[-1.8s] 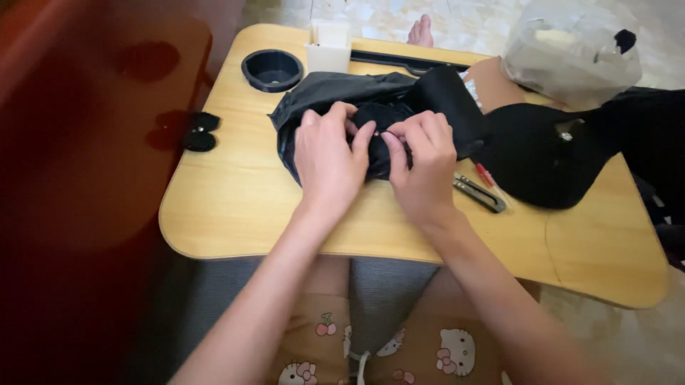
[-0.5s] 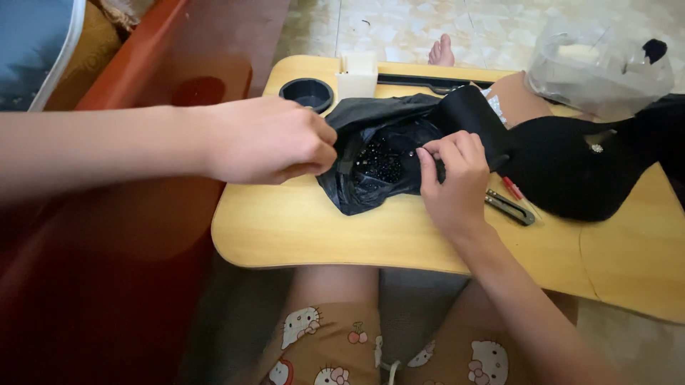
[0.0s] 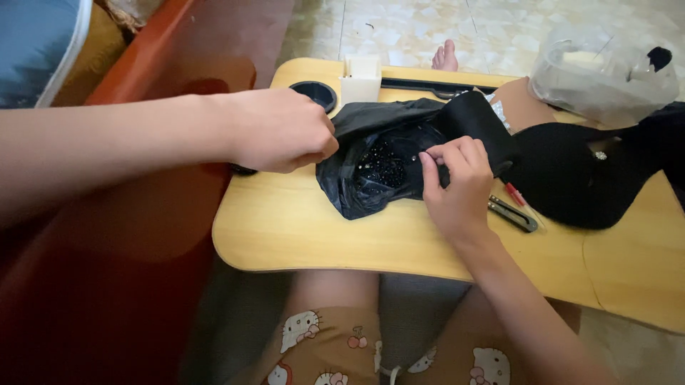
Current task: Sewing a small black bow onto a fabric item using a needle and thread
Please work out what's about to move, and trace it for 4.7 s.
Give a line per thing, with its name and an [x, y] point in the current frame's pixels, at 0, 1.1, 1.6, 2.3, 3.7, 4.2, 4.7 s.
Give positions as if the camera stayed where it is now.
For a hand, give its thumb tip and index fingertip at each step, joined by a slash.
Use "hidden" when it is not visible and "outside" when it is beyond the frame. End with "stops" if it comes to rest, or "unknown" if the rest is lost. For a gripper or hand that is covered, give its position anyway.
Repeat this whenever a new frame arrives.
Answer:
left hand: [318, 154]/[297, 153] [341, 173]/[326, 168] [342, 185]/[328, 183] [324, 184]/[312, 181] [327, 155]/[318, 156] [323, 195]/[305, 186] [304, 180]/[292, 173]

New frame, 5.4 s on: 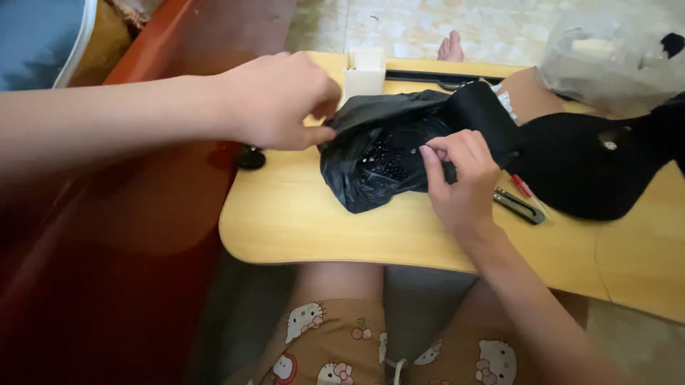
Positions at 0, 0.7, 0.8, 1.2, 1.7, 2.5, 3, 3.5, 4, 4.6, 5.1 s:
small black bow with rhinestone: [413, 150] [413, 152] [414, 152] [413, 152] [411, 156] [409, 154] [421, 162] [418, 147] [424, 145] [422, 139] [420, 140]
left hand: [320, 132]/[311, 120] [331, 171]/[318, 154] [323, 176]/[310, 156] [316, 176]/[302, 157] [381, 176]/[377, 131] [348, 184]/[339, 160] [411, 151]/[408, 151] [401, 145]/[398, 141] [419, 165]/[412, 166] [399, 132]/[400, 148] [396, 138]/[398, 141]
right hand: [427, 149]/[428, 152] [424, 145]/[426, 153] [426, 145]/[426, 153] [424, 146]/[426, 154] [422, 149]/[424, 154] [422, 148]/[425, 154] [422, 146]/[423, 152] [412, 156]/[419, 126] [427, 151]/[429, 143] [433, 144]/[428, 147] [429, 146]/[427, 150]

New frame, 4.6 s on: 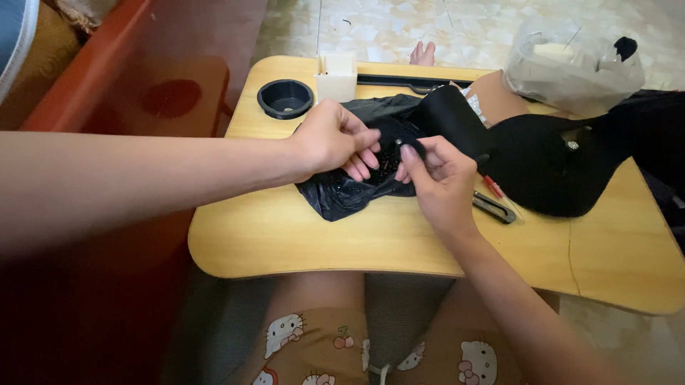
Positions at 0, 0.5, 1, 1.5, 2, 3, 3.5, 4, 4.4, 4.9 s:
small black bow with rhinestone: [396, 141] [394, 143] [391, 145] [388, 132] [393, 136] [389, 167] [387, 169] [376, 170] [351, 173] [343, 173]
left hand: [373, 135]/[375, 151] [371, 140]/[373, 143] [364, 147]/[366, 147] [368, 146]/[367, 152] [368, 151]/[370, 161] [373, 157]/[378, 163] [374, 157]/[376, 163] [369, 154]/[369, 160] [350, 147]/[348, 158] [341, 145]/[336, 156]
right hand: [406, 147]/[402, 149] [402, 149]/[401, 152] [403, 150]/[400, 154] [423, 160]/[422, 157] [473, 171]/[471, 173] [478, 202]/[477, 200] [476, 207]/[473, 206] stops

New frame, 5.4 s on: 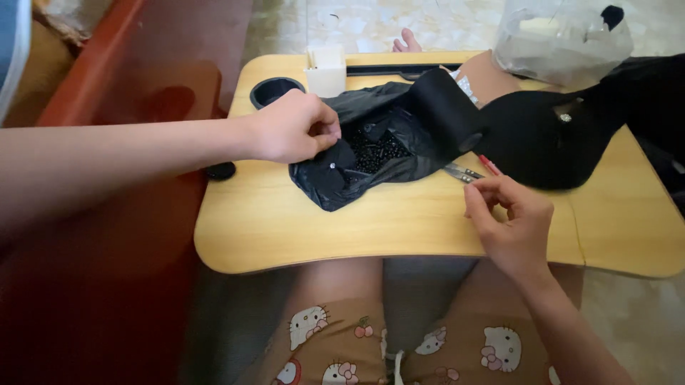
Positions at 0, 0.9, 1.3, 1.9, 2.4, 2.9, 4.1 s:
small black bow with rhinestone: [332, 166] [324, 152] [380, 170] [411, 167] [409, 170] [405, 168] [397, 171]
left hand: [331, 142]/[328, 148] [318, 129]/[316, 133] [342, 155]/[348, 127] [321, 162]/[327, 149] [313, 168]/[318, 161] [315, 183]/[319, 182] [311, 177]/[313, 179]
right hand: [467, 189]/[464, 189] [465, 179]/[462, 174] [368, 161]/[363, 174] [397, 155]/[394, 170] [395, 161]/[393, 174] [390, 159]/[388, 172] [382, 162]/[380, 177]

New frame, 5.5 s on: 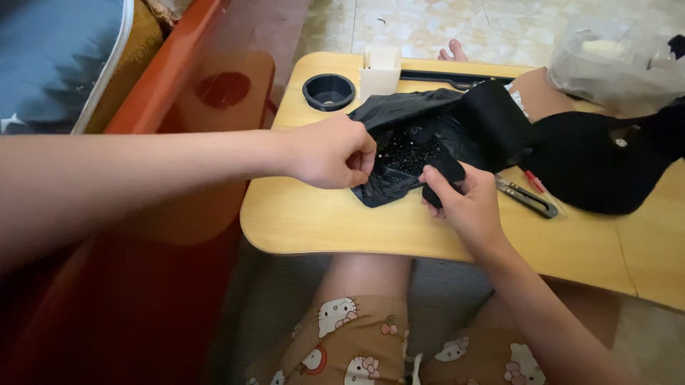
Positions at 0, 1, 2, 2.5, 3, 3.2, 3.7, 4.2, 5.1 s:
small black bow with rhinestone: [442, 180] [468, 180] [478, 178] [408, 135] [388, 154] [388, 154] [389, 155] [391, 134] [396, 136]
metal thread snips: [524, 198] [524, 198] [524, 198] [498, 181] [451, 163] [437, 160] [427, 153] [418, 137] [437, 127]
left hand: [359, 181]/[357, 183] [467, 156]/[461, 162] [476, 165]/[474, 156] [424, 135]/[424, 130] [400, 149]/[407, 140] [398, 146]/[403, 139] [392, 144]/[397, 142] [396, 135]/[399, 136] [408, 143]/[386, 132]
right hand: [427, 170]/[424, 183] [483, 151]/[453, 181] [511, 145]/[466, 177] [495, 189]/[500, 181] [457, 158]/[455, 168] [417, 156]/[434, 160] [407, 149]/[427, 153] [405, 136]/[424, 142] [417, 117]/[426, 128]

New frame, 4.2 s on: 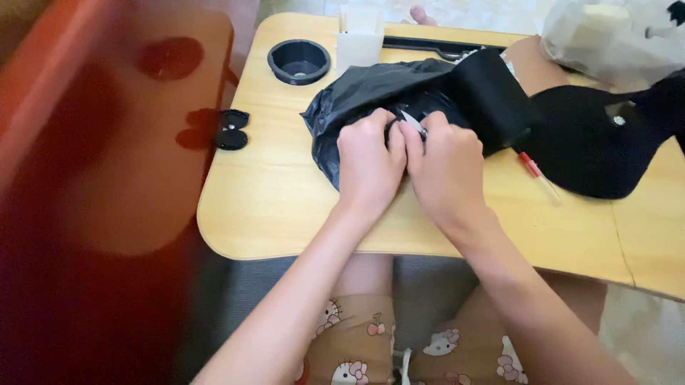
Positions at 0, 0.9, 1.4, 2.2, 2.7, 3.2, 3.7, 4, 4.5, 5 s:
small black bow with rhinestone: [390, 125] [393, 127] [384, 135] [381, 127] [384, 124] [382, 120] [395, 126] [400, 130] [400, 138] [395, 132]
metal thread snips: [417, 127] [442, 118] [414, 137] [416, 138] [413, 132] [414, 129] [434, 117] [487, 151] [495, 177] [510, 181]
left hand: [395, 126]/[398, 127] [407, 135]/[382, 120] [379, 120]/[385, 114] [381, 126]/[387, 124] [386, 123]/[389, 124] [383, 119]/[385, 118] [382, 123]/[387, 115] [388, 127]/[391, 120] [394, 128]/[397, 129] [382, 123]/[382, 122]
right hand: [404, 127]/[424, 134] [421, 106]/[429, 119] [399, 134]/[408, 132] [400, 134]/[411, 130] [398, 132]/[408, 134] [399, 124]/[397, 125] [423, 115]/[427, 120] [470, 144]/[476, 144] [478, 173]/[490, 171] [499, 175]/[506, 176]

